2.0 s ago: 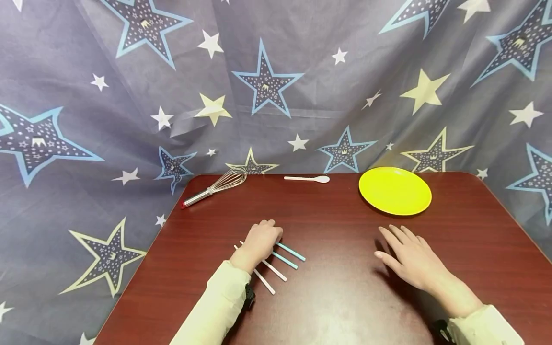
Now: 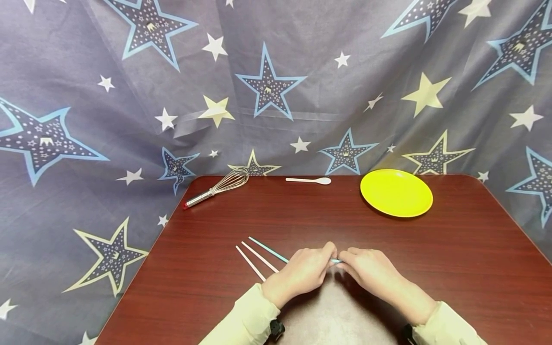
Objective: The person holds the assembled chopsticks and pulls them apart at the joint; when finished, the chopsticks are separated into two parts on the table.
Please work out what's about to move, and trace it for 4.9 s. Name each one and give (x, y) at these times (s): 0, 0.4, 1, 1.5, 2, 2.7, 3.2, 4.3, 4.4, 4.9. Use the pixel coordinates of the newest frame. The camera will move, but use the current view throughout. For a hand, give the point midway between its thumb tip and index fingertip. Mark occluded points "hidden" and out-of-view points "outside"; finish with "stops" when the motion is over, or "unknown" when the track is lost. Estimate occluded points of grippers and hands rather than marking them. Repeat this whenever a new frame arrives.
blue chopstick tip half: (331, 261) (333, 263) (333, 262) (331, 258) (323, 244) (324, 228) (325, 224) (324, 224) (323, 225) (317, 226)
blue chopstick handle half: (339, 262) (338, 263) (339, 263) (345, 262) (360, 252) (368, 255) (366, 255) (364, 266) stops
left hand: (328, 259) (327, 266) (327, 265) (324, 260) (314, 246) (313, 229) (314, 225) (312, 226) (312, 225) (294, 230)
right hand: (336, 265) (335, 265) (338, 266) (341, 264) (355, 254) (367, 256) (365, 257) (362, 267) stops

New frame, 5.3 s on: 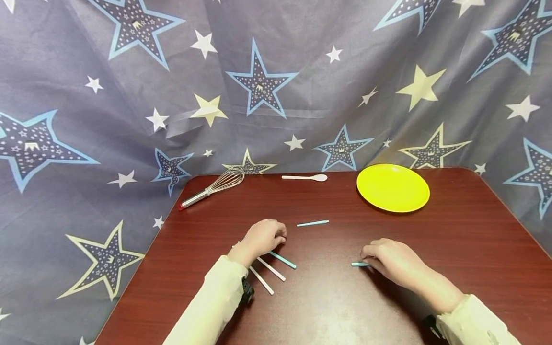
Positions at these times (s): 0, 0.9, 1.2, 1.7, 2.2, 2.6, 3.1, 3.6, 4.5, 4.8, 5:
blue chopstick tip half: hidden hidden hidden hidden hidden (289, 249) (309, 253) (324, 259) (333, 266) stops
blue chopstick handle half: (285, 261) (285, 261) (281, 268) (285, 265) (297, 261) (312, 265) (335, 266) (349, 268) (340, 273) stops
left hand: (279, 239) (263, 250) (262, 250) (264, 246) (270, 243) (281, 245) (302, 246) (319, 255) (330, 264) stops
right hand: (358, 262) (357, 265) (356, 265) (357, 265) (356, 265) (353, 264) (348, 257) (339, 260) (338, 267) stops

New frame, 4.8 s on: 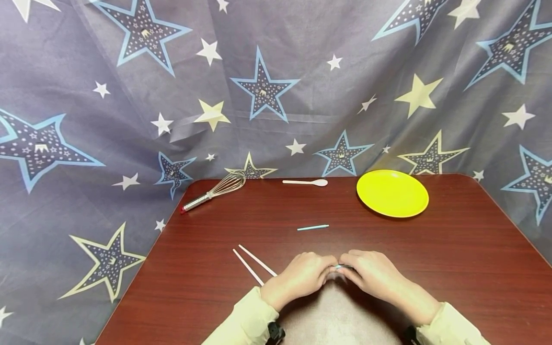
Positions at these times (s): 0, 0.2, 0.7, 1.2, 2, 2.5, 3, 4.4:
blue chopstick tip half: (334, 266) (334, 267) (334, 268) (332, 266) (332, 266) (331, 263) (326, 257) (312, 244)
blue chopstick handle half: (341, 266) (340, 267) (338, 268) (337, 267) (336, 267) (337, 264) (344, 262) (358, 256)
left hand: (329, 270) (329, 270) (328, 271) (325, 270) (328, 267) (327, 263) (320, 257) (301, 244)
right hand: (337, 270) (337, 271) (338, 272) (336, 271) (336, 270) (332, 265) (341, 266) (355, 257)

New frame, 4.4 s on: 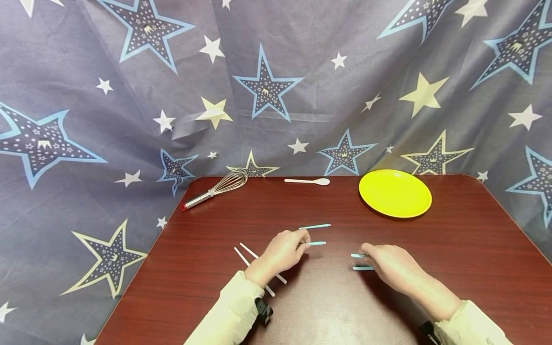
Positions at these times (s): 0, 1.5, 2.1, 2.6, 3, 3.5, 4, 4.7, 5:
blue chopstick tip half: (314, 243) (317, 232) (317, 229) stops
left hand: (303, 244) (303, 232) (304, 230) (303, 229) (303, 229) (303, 229) stops

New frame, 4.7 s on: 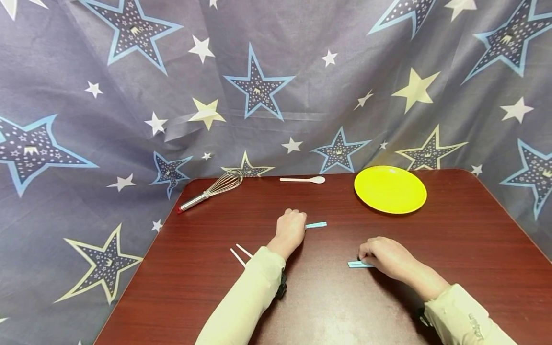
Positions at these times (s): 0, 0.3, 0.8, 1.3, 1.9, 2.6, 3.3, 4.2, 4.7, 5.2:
pale pink chopstick tip half: (245, 251) (245, 251) (245, 251) (245, 251) (248, 255) (252, 259) (255, 260) (261, 256) (278, 258) (297, 258)
pale pink chopstick handle half: (272, 277) (272, 277) (272, 277) (272, 277) (272, 277) (269, 275) (271, 275) (281, 271) (298, 266) (318, 263)
left hand: (297, 224) (297, 224) (288, 228) (277, 234) (261, 248) (253, 261) (251, 261) (257, 256) (274, 256) (292, 257)
right hand: (359, 260) (358, 260) (357, 261) (354, 260) (355, 259) (355, 259) (354, 259) (353, 260) (353, 259) (348, 257)

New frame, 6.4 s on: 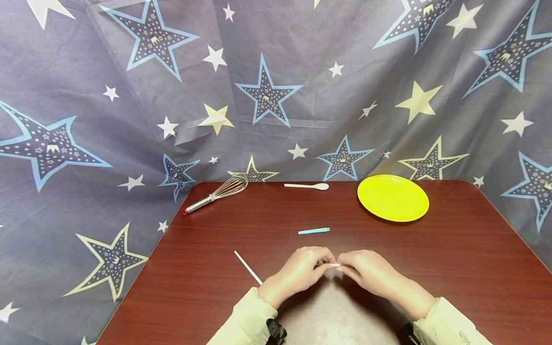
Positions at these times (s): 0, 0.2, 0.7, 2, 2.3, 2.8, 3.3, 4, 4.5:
pale pink chopstick tip half: (331, 265) (332, 266) (334, 267) (328, 259) (322, 252) (315, 245) (317, 236) stops
pale pink chopstick handle half: (338, 265) (339, 266) (339, 267) (344, 257) (348, 253) (357, 248) (356, 256) (357, 262) (358, 264)
left hand: (328, 265) (328, 266) (330, 268) (323, 258) (316, 252) (308, 245) (307, 235) stops
right hand: (334, 270) (336, 270) (337, 270) (338, 258) (343, 256) (349, 249) (355, 257) (358, 262) (358, 264)

